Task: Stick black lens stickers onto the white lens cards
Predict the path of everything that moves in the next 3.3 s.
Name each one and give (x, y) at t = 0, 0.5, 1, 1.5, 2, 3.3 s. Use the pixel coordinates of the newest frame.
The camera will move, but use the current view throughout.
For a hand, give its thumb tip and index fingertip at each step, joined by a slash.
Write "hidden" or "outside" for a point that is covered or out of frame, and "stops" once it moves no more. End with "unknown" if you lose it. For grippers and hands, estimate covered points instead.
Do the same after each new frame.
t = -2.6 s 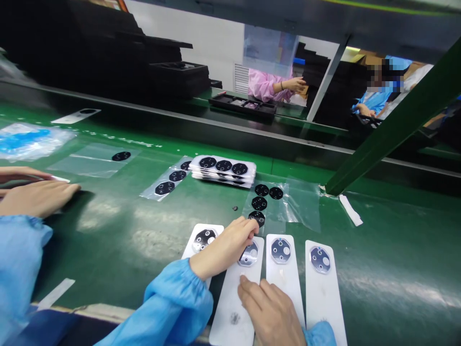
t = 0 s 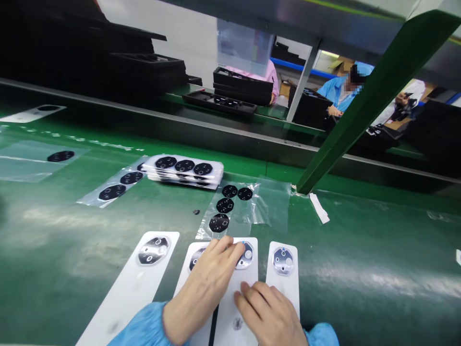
blue protective film: (244, 255) (243, 255) (244, 255) (245, 266) (276, 308) (294, 322)
left hand: (228, 259)/(242, 261) (237, 238)/(245, 243) (238, 241)/(248, 249) (232, 273)/(245, 279) (259, 311)/(269, 321) (276, 243)/(290, 245)
right hand: (251, 309)/(238, 295) (250, 316)/(238, 298) (249, 315)/(239, 296) (249, 314)/(239, 296) (284, 295)/(267, 307) (300, 312)/(281, 288)

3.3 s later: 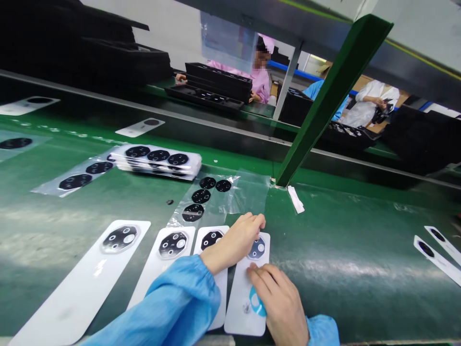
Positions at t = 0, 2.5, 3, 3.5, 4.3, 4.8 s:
white phone back card: (249, 284) (261, 288) hidden hidden (41, 242) (37, 236)
left hand: (250, 232)/(262, 233) (252, 330)/(264, 322) unknown
right hand: (260, 290)/(248, 272) (276, 305)/(282, 287) unknown

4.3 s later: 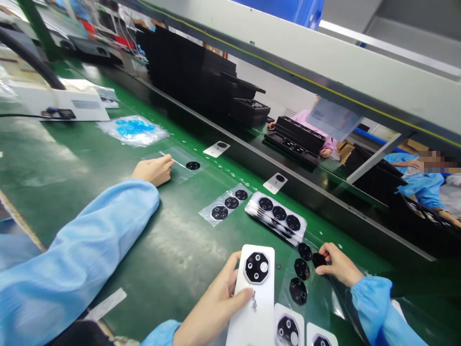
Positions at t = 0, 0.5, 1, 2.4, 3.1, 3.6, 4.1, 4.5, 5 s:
white phone back card: (254, 303) (250, 294) (251, 293) (262, 262) (262, 263) (263, 264) (269, 274) (269, 277) (291, 335)
round black lens sticker: (319, 260) (319, 261) (321, 262) (319, 264) (320, 264) (320, 263) (320, 263) (321, 263) (345, 292)
left hand: (261, 286)/(254, 254) (260, 281)/(254, 253) (257, 279)/(254, 250) (261, 254)/(260, 244) (261, 254)/(260, 243) (261, 253)/(260, 242) (267, 261)/(261, 245) (269, 264)/(263, 247) (286, 314)/(282, 277)
right hand: (321, 269)/(322, 258) (321, 269)/(323, 259) (319, 268)/(321, 258) (320, 269)/(316, 256) (319, 270)/(318, 257) (320, 267)/(319, 256) (322, 268)/(320, 257) (323, 266)/(321, 255) (347, 306)/(343, 279)

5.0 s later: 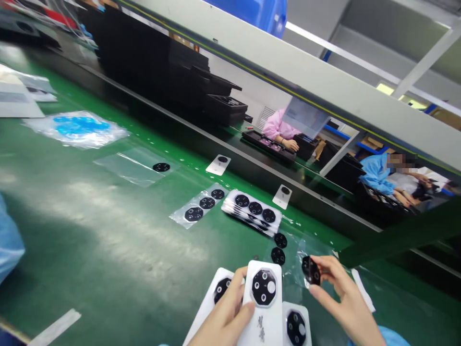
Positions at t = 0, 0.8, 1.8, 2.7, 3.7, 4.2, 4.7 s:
white phone back card: (262, 317) outside outside outside outside outside outside
round black lens sticker: (311, 271) (302, 325) (299, 321) (290, 322) (286, 318) (285, 316) (285, 313)
left hand: (257, 299)/(257, 268) (292, 333)/(291, 295) (289, 329)/(288, 290) (285, 311)/(286, 299) (279, 305)/(281, 294) stops
right hand: (312, 282)/(310, 260) (310, 342)/(302, 312) (305, 337)/(300, 310) (291, 343)/(292, 316) (294, 332)/(290, 308) (291, 335)/(288, 305) (307, 305)/(298, 280)

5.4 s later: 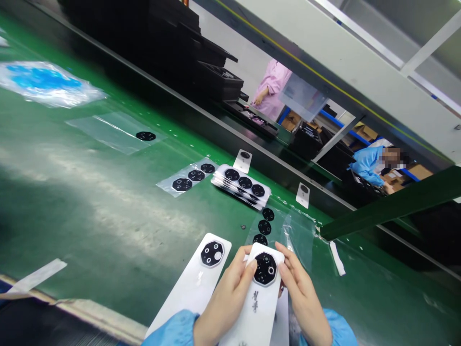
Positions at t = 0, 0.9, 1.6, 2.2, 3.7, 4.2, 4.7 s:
white phone back card: (256, 301) (258, 304) (271, 324) (258, 314) (224, 145) (238, 164) (238, 164)
white phone back card: (244, 267) (244, 267) (244, 267) (244, 267) (244, 267) (244, 267) (244, 310)
round black lens sticker: (264, 268) (266, 270) (271, 283) (257, 267) hidden hidden hidden
left hand: (259, 258)/(261, 252) (275, 281)/(270, 257) (272, 270)/(264, 276) (260, 249)/(250, 264) unknown
right hand: (280, 263)/(275, 247) (282, 262)/(272, 253) (275, 259)/(278, 270) (269, 268)/(267, 273) (234, 145)/(234, 147) (286, 205)/(283, 199) (260, 253)/(263, 237)

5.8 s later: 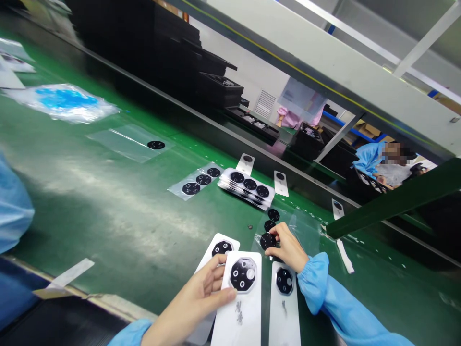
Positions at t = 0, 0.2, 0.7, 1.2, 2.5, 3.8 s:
white phone back card: (239, 306) (239, 305) (239, 299) (244, 266) (240, 258) (237, 257)
left hand: (241, 287)/(238, 264) (240, 282)/(240, 262) (238, 277)/(241, 259) (231, 261)/(226, 246) (226, 253)/(224, 240) (225, 252)/(223, 240)

